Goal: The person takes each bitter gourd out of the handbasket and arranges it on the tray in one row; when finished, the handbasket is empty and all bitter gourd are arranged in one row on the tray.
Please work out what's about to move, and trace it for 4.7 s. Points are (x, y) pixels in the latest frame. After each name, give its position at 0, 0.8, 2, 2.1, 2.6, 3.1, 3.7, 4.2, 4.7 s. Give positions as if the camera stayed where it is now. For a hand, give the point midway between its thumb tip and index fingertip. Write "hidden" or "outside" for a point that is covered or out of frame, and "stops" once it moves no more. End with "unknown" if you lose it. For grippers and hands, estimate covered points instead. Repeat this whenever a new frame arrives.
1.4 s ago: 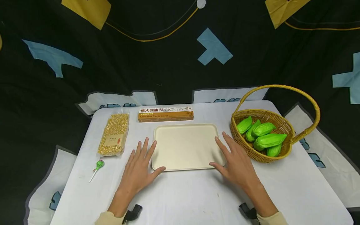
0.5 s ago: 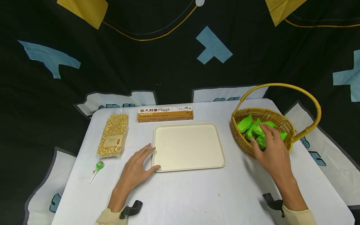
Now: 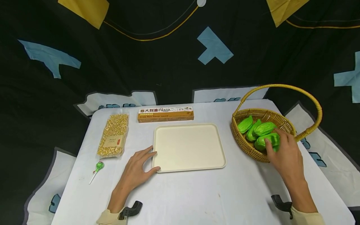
green bitter gourd: (267, 141) (268, 140) (273, 138) (273, 137) (272, 133) (259, 130) (231, 136) (214, 140) (201, 140)
right hand: (266, 135) (267, 135) (268, 135) (269, 134) (268, 129) (255, 127) (227, 135) (210, 138) (195, 138)

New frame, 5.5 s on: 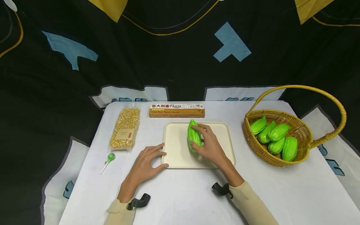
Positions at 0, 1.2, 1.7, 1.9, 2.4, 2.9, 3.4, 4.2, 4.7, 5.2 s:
green bitter gourd: (194, 136) (172, 132) (170, 132) stops
right hand: (187, 134) (166, 129) (163, 128) (163, 128) (166, 126) (174, 126) (187, 124) (214, 122) (231, 122) (244, 121)

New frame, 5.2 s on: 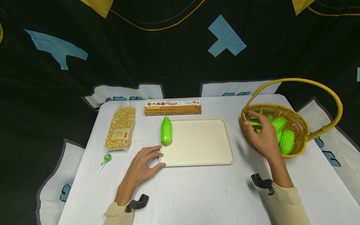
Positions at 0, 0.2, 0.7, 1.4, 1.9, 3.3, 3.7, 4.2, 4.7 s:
green bitter gourd: (278, 124) (278, 124) (278, 124) (276, 125) (276, 125) (276, 125) (268, 127) (259, 128) (243, 128)
right hand: (241, 117) (248, 118) (266, 118) (272, 120) (272, 120) (272, 121) (263, 123) (255, 125) (239, 126)

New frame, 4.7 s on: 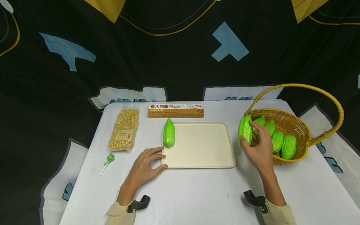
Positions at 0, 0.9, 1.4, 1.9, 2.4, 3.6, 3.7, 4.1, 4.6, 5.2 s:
green bitter gourd: (245, 131) (216, 134) (202, 135) (191, 135) (184, 135) (180, 133) stops
right hand: (241, 129) (211, 131) (196, 133) (186, 134) (178, 133) (175, 129) (175, 129) (178, 129) (187, 127) (200, 125)

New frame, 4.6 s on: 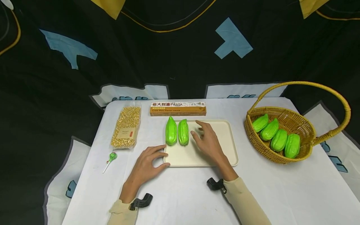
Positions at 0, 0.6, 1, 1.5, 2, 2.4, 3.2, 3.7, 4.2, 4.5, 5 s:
right hand: (190, 126) (202, 123) (213, 122) (223, 121) (238, 120) (249, 121) (266, 122) (267, 120) (266, 122) (262, 127) (262, 129)

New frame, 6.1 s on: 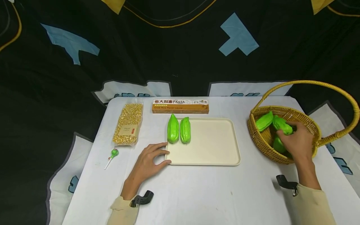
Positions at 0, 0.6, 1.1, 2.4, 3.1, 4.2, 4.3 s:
green bitter gourd: (282, 124) (282, 125) (278, 125) (236, 130) (212, 129) (198, 129) (198, 129)
right hand: (278, 126) (280, 130) (276, 132) (235, 139) (210, 136) (194, 134) (194, 134)

